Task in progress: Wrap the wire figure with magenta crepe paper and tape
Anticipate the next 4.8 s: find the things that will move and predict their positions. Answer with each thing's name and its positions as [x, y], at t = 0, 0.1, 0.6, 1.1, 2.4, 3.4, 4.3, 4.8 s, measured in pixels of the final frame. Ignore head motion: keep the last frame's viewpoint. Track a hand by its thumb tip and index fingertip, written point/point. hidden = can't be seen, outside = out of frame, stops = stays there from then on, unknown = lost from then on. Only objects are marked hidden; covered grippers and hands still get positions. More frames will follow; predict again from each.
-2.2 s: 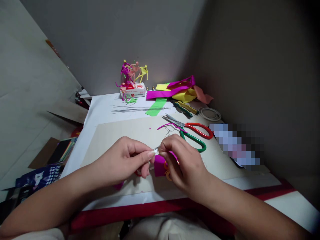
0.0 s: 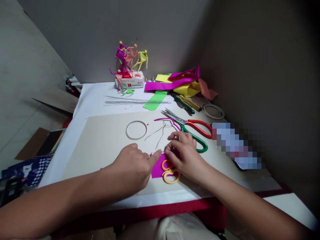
left hand: [149, 165]/[160, 153] [148, 166]/[159, 154] [147, 168]/[154, 158] [144, 169]/[156, 156] [149, 167]/[160, 154] [150, 168]/[161, 153] [133, 139]/[137, 133] [132, 140]/[127, 147]
right hand: [168, 149]/[168, 154] [168, 149]/[168, 154] [168, 150]/[168, 153] [167, 150]/[168, 153] [167, 149]/[169, 149] [182, 147]/[178, 142] [188, 153]/[180, 151] [183, 152]/[175, 152]

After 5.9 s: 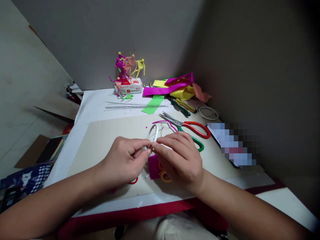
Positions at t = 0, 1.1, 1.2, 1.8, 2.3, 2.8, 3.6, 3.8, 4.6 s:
thin white tape roll: [151, 137] [145, 147] [145, 148] [145, 142] [145, 147] [149, 151] [135, 132] [135, 129] [135, 129]
left hand: [148, 150]/[149, 157] [147, 156]/[149, 163] [150, 156]/[151, 165] [152, 152]/[155, 160] [150, 154]/[154, 161] [152, 161]/[150, 179] [142, 138]/[143, 143] [154, 153]/[160, 150] [163, 164]/[161, 158]
right hand: [162, 154]/[152, 147] [160, 156]/[150, 155] [158, 156]/[152, 155] [160, 153]/[153, 150] [163, 152]/[159, 152] [171, 165]/[161, 166] [176, 150]/[177, 153] [175, 150]/[175, 153] [174, 148]/[174, 151]

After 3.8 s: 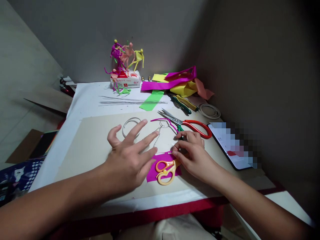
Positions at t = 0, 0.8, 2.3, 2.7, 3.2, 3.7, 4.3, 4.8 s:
left hand: [151, 155]/[158, 152] [160, 166]/[159, 159] [166, 165]/[168, 153] [165, 164]/[167, 154] [164, 164]/[168, 154] [164, 165]/[168, 155] [166, 168]/[170, 154] [156, 160]/[164, 148]
right hand: [174, 150]/[174, 154] [173, 149]/[172, 151] [174, 148]/[175, 150] [174, 147]/[175, 149] [175, 147]/[176, 146] [177, 147]/[178, 146] [180, 148]/[173, 145] [175, 153]/[171, 154]

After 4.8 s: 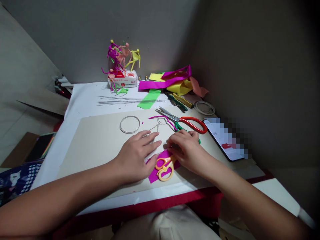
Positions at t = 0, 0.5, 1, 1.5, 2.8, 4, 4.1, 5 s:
thin white tape roll: [130, 125] [130, 125] [130, 125] [130, 125] [140, 131] [149, 137] [150, 136] [152, 152]
small orange-yellow scissors: [166, 166] [166, 166] [167, 164] [164, 152] stops
left hand: [155, 155]/[163, 143] [139, 136]/[144, 127] [152, 150]/[148, 135] [144, 143]/[148, 137] [141, 140]/[146, 144] [144, 150]/[153, 151] [146, 149]/[153, 149] [151, 169]/[160, 167]
right hand: [173, 148]/[169, 149] [174, 148]/[170, 147] [176, 157]/[175, 159] [173, 144]/[167, 145] [153, 140]/[152, 125] [163, 133]/[158, 124] [163, 139]/[158, 126] [164, 145]/[154, 141]

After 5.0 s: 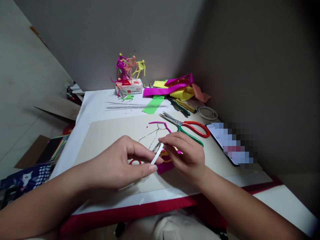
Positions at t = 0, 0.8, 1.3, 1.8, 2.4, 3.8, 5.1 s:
thin white tape roll: [156, 153] [148, 146] [150, 147] [154, 149] [147, 141] [150, 144] [130, 128]
left hand: [156, 168]/[163, 166] [154, 160]/[160, 163] [153, 160]/[158, 166] [155, 159]/[155, 168] [155, 154]/[158, 159] [155, 153]/[153, 165] [139, 136]/[140, 141]
right hand: [167, 146]/[158, 142] [161, 152]/[153, 144] [166, 150]/[156, 147] [164, 154]/[152, 148] [164, 154]/[156, 142] [165, 155]/[163, 154] [167, 169]/[167, 172]

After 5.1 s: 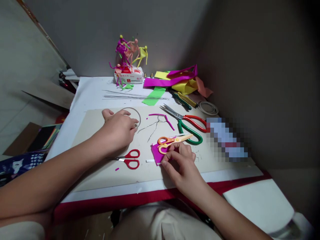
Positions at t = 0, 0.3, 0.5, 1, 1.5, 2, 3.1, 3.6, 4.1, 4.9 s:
thin white tape roll: [130, 119] [129, 118] [129, 117] [130, 125] [130, 126] [130, 126] [130, 126] [130, 126] [136, 128] [149, 132]
right hand: [166, 160]/[165, 163] [165, 160]/[165, 164] [165, 161]/[165, 163] [164, 161]/[164, 161] [165, 161]/[164, 160] [165, 161]/[165, 159] [166, 158]/[174, 149] [172, 157]/[166, 152] [171, 150]/[167, 149] [164, 145]/[164, 145]

